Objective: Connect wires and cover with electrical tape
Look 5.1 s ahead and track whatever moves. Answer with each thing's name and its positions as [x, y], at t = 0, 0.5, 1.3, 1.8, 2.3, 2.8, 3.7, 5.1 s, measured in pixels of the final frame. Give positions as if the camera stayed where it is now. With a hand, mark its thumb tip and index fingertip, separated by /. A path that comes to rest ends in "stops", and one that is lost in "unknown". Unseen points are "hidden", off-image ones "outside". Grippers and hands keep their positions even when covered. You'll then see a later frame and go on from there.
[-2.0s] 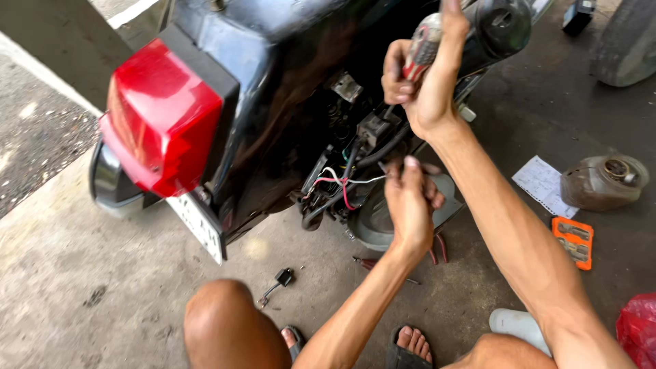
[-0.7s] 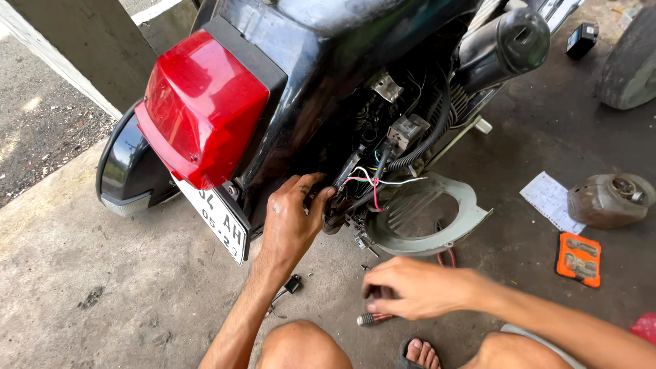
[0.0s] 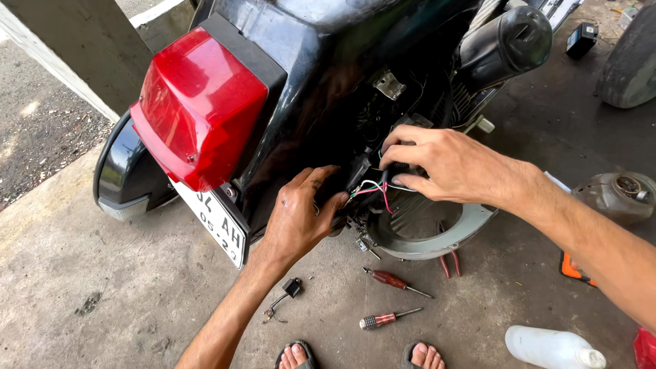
left hand: [344, 193]/[338, 169] [333, 192]/[342, 178] [337, 193]/[349, 186] [352, 197]/[353, 186] [348, 184]/[349, 180] [346, 180]/[351, 167] [347, 175]/[349, 169] [354, 179]/[351, 171]
right hand: [394, 177]/[385, 165] [393, 180]/[389, 174] [370, 208]/[397, 174] [373, 192]/[367, 181] [375, 182]/[367, 178] [371, 167]/[371, 174] [365, 168]/[363, 171] [361, 171]/[356, 173]

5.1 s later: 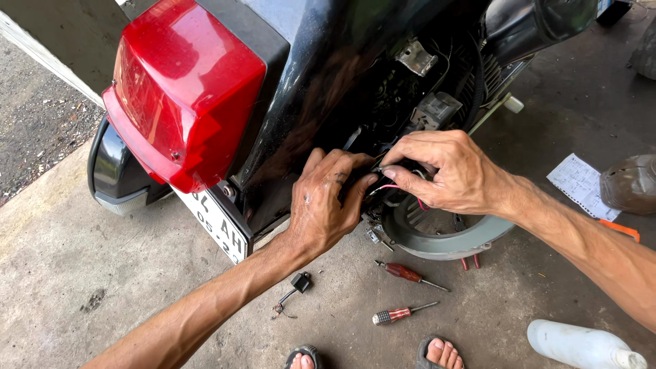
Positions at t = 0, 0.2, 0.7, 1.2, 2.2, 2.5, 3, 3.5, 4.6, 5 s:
left hand: [374, 174]/[371, 164] [368, 172]/[367, 168] [369, 175]/[364, 170] [368, 176]/[364, 170] [365, 173]/[367, 173] [367, 172]/[370, 168] [345, 180]/[352, 167] [353, 186]/[360, 170] [349, 194]/[357, 165] [338, 185]/[345, 157]
right hand: [384, 164]/[377, 167] [390, 163]/[383, 165] [383, 167]/[384, 171] [383, 170]/[382, 175] [379, 174]/[381, 181] [384, 170]/[379, 176] [381, 163]/[380, 159] [402, 170]/[401, 165] [437, 170]/[424, 154] [416, 147]/[407, 142]

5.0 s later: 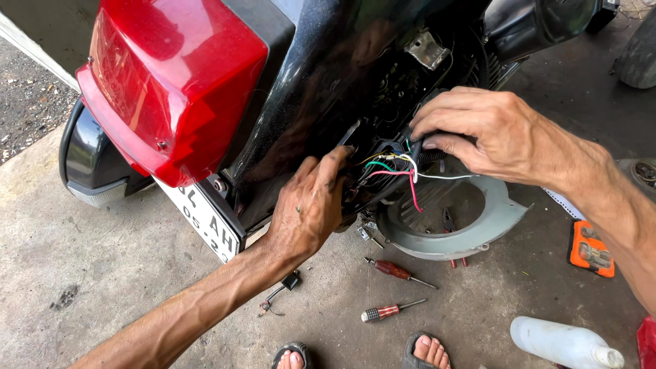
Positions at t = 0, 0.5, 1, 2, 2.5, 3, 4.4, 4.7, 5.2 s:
left hand: [338, 181]/[347, 152] [341, 175]/[357, 169] [344, 176]/[354, 171] [373, 196]/[367, 172] [369, 195]/[377, 175] [376, 211]/[379, 191] [365, 182]/[368, 176] [366, 181]/[369, 176] [372, 191]/[377, 184]
right hand: [425, 144]/[415, 138] [425, 141]/[412, 135] [441, 186]/[426, 153] [412, 198]/[414, 189] [409, 188]/[415, 191] [409, 184]/[416, 190] [405, 194]/[400, 192] [419, 202]/[414, 193] [414, 190]/[411, 189]

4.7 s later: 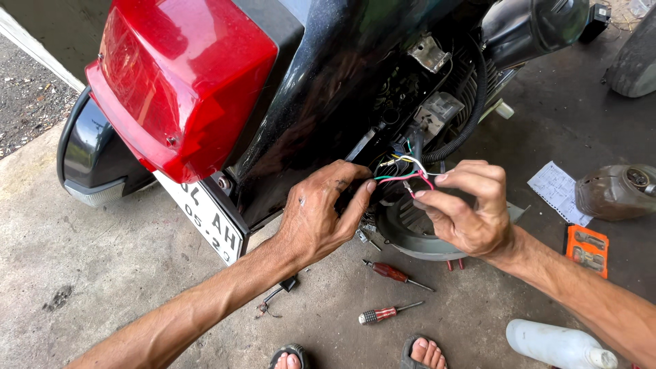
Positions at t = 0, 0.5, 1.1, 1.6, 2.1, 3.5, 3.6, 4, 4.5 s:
left hand: [371, 181]/[373, 176] [376, 190]/[381, 184] [379, 187]/[383, 188] [400, 144]/[412, 142] [403, 162]/[415, 155] [402, 147]/[405, 141] [395, 177]/[404, 134] [343, 188]/[377, 176] [357, 187]/[360, 180]
right hand: [422, 202]/[417, 193] [417, 190]/[414, 189] [406, 184]/[416, 140] [400, 182]/[411, 159] [398, 179]/[417, 166] [398, 163]/[399, 143] [398, 162]/[396, 144] [412, 166]/[405, 155] [403, 155]/[393, 150]

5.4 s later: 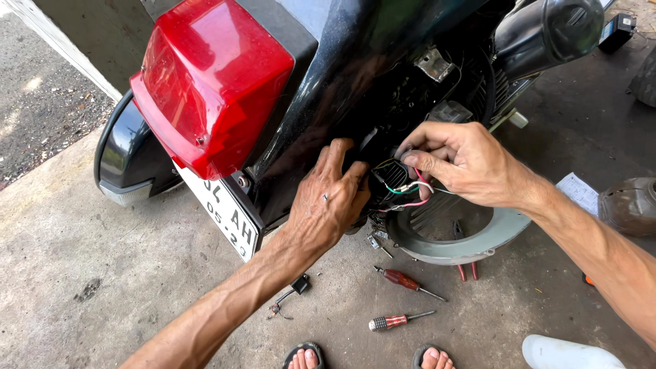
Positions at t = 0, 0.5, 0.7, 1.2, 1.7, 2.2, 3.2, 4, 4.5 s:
bundle of colored wires: [410, 187] [407, 192] [406, 194] [396, 194] [395, 200] [396, 194] [397, 193] [396, 191] [404, 189]
left hand: [361, 179]/[362, 173] [354, 186]/[362, 178] [358, 179]/[362, 174] [368, 173]/[366, 169] [365, 179]/[367, 179] [368, 177]/[365, 181] stops
right hand: [408, 156]/[399, 156] [408, 161]/[380, 155] [406, 165]/[379, 160] [400, 172]/[391, 174] [394, 175]/[394, 186] [384, 174]/[389, 184] [393, 168]/[379, 170] [390, 164]/[385, 171] [394, 143]/[389, 141]

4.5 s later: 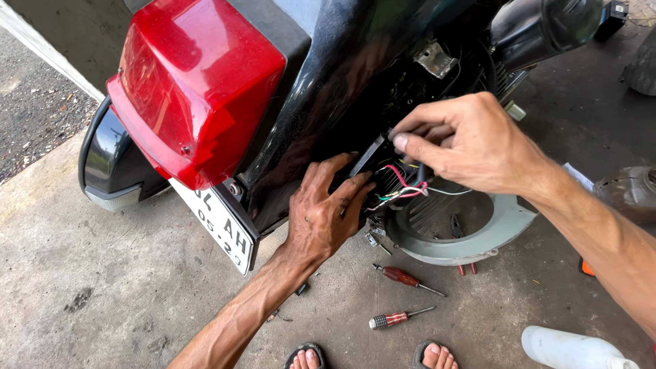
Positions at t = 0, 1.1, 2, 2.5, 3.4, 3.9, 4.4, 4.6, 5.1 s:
left hand: [371, 182]/[367, 171] [389, 120]/[376, 74] unknown
right hand: [397, 144]/[390, 142] [507, 143]/[493, 106] [383, 285]/[380, 266] [399, 252]/[401, 237] [402, 235]/[406, 221] [415, 231]/[419, 217] [420, 211]/[419, 195] [414, 191]/[415, 175] [415, 194]/[416, 173]

